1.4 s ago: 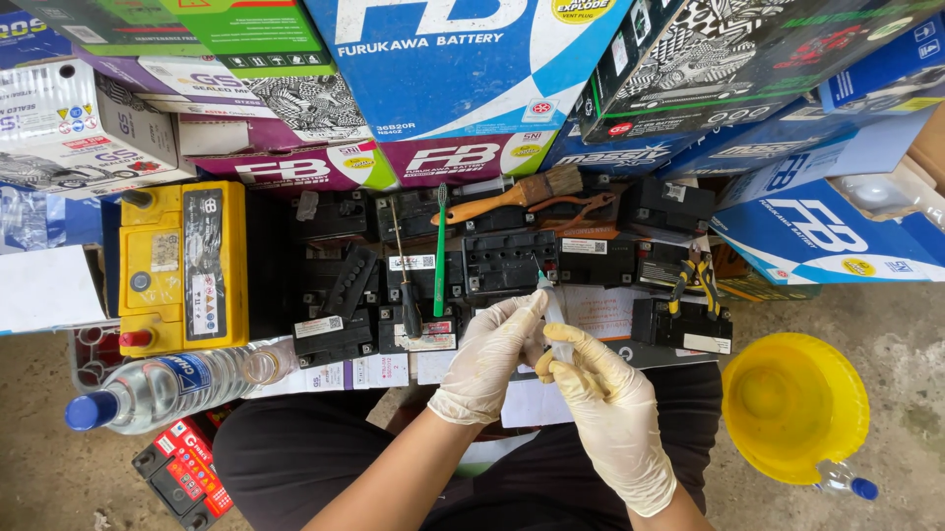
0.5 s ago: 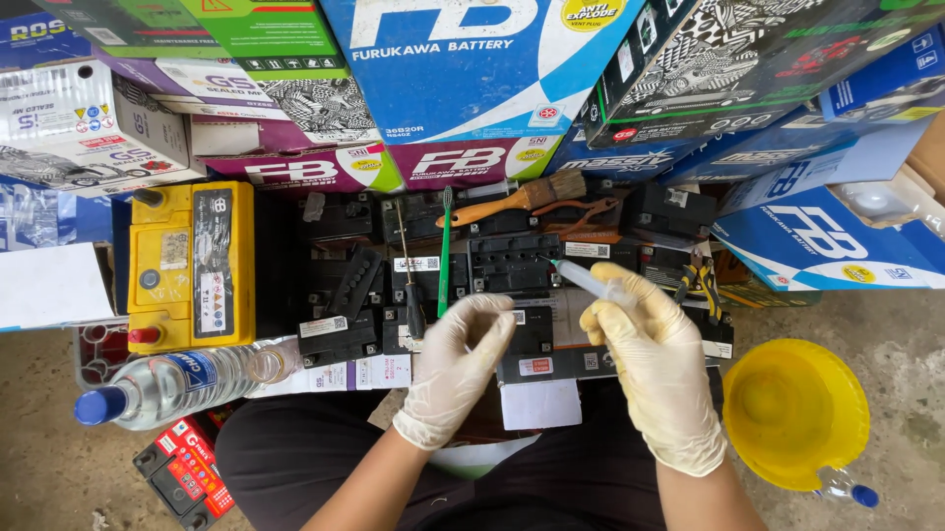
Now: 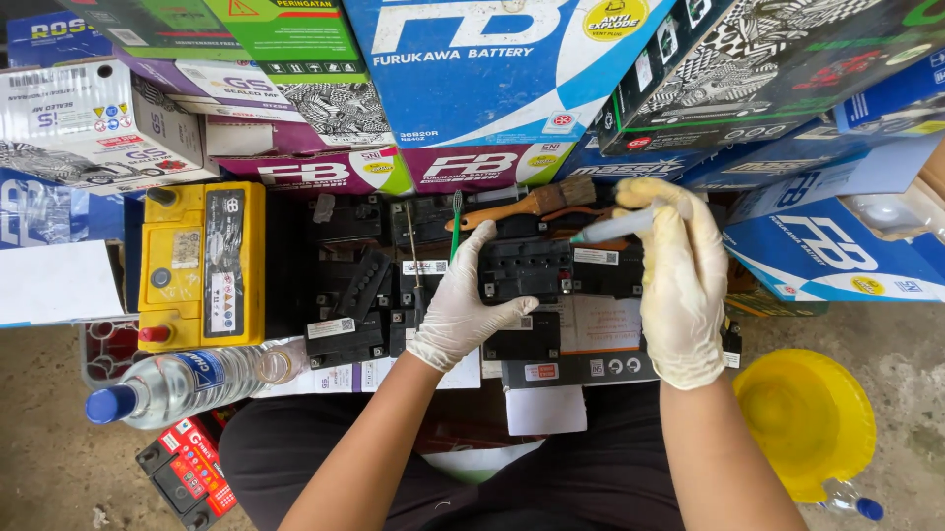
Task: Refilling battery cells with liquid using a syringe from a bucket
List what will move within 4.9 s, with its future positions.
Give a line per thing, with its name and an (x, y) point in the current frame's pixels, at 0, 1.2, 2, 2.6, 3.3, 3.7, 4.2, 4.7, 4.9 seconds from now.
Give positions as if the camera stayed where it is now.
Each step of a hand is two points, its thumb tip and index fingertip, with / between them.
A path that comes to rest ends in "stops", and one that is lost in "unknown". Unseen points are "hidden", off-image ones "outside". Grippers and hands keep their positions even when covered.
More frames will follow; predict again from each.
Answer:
clear plastic syringe with green needle hub: (620, 226) (561, 190) (567, 188) (569, 188) (575, 198) (574, 194) (563, 195) (564, 194) (575, 192)
right hand: (675, 209)/(643, 184) (569, 160)/(546, 163) (583, 154)/(555, 161) (587, 158)/(560, 169) (608, 166)/(574, 176) (609, 162)/(573, 167) (597, 159)/(561, 165) (595, 158)/(559, 164) (608, 158)/(571, 161)

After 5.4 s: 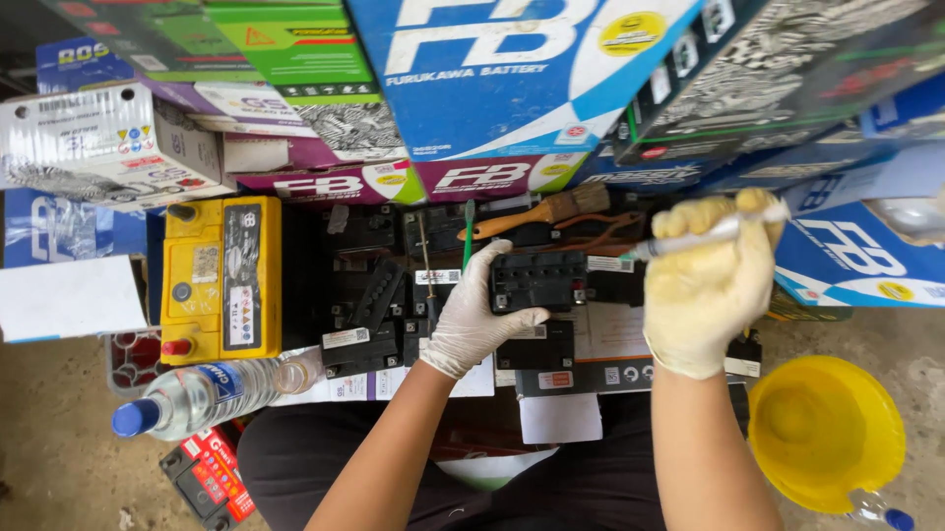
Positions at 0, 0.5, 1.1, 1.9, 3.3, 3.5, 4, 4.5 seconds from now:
clear plastic syringe with green needle hub: (701, 236) (853, 426) (879, 519) (832, 471) (818, 454) (820, 453) (815, 453) (808, 448)
left hand: (544, 314)/(507, 244) (685, 447)/(688, 405) outside/(887, 517) (829, 491)/(831, 474) (825, 471)/(798, 432) (822, 468)/(788, 439) (810, 464)/(772, 461) (811, 464)/(770, 461)
right hand: (754, 225)/(742, 208) (866, 449)/(916, 459) (887, 527)/outside (809, 487)/(833, 478) (798, 472)/(813, 458) (790, 470)/(804, 455) (779, 465)/(792, 448) (772, 464)/(780, 441)

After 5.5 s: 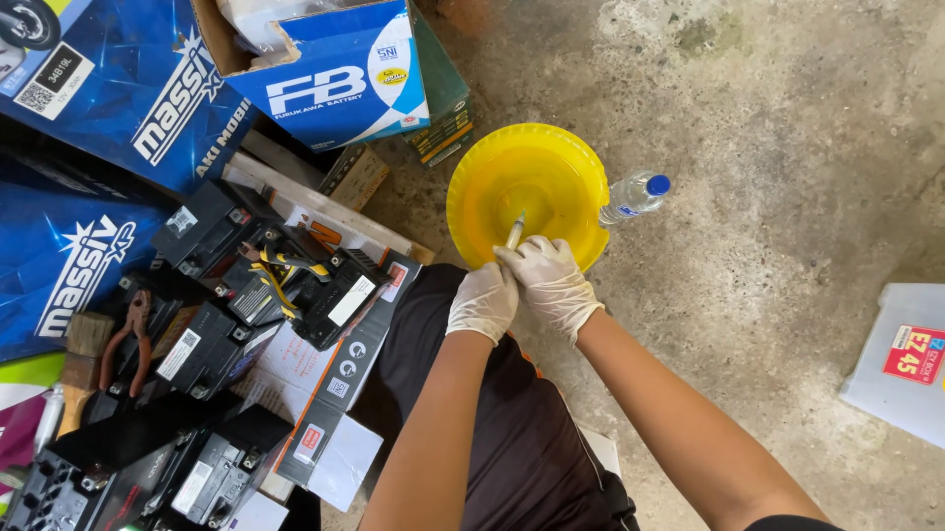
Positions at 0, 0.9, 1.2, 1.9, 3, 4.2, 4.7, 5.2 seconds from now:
right hand: (509, 273)/(502, 257) (506, 258)/(503, 234) (511, 251)/(504, 234) (514, 253)/(513, 228) (511, 257)/(533, 210) (512, 262)/(508, 243) (511, 262)/(507, 242) (513, 258)/(507, 233)

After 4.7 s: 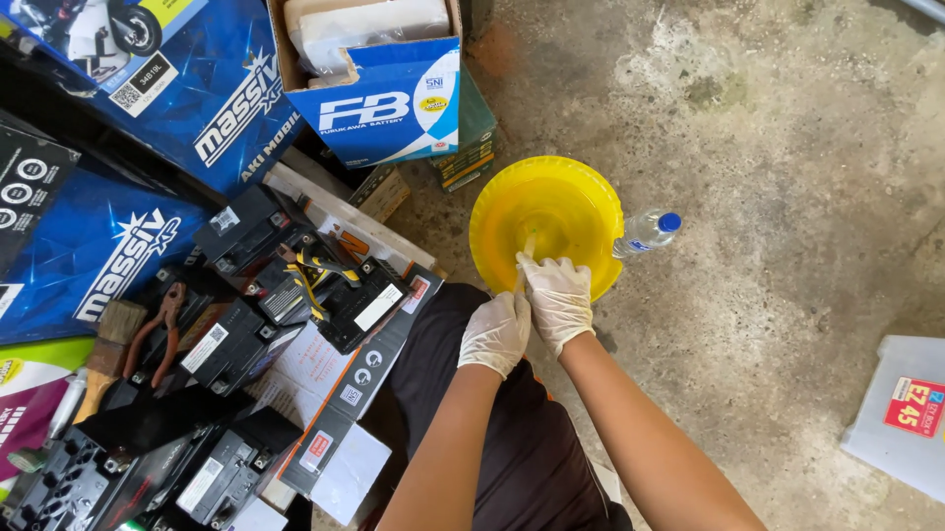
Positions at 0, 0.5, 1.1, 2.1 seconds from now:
right hand: (527, 284)/(524, 266) (530, 281)/(525, 257) (532, 290)/(529, 260) (531, 272)/(540, 239)

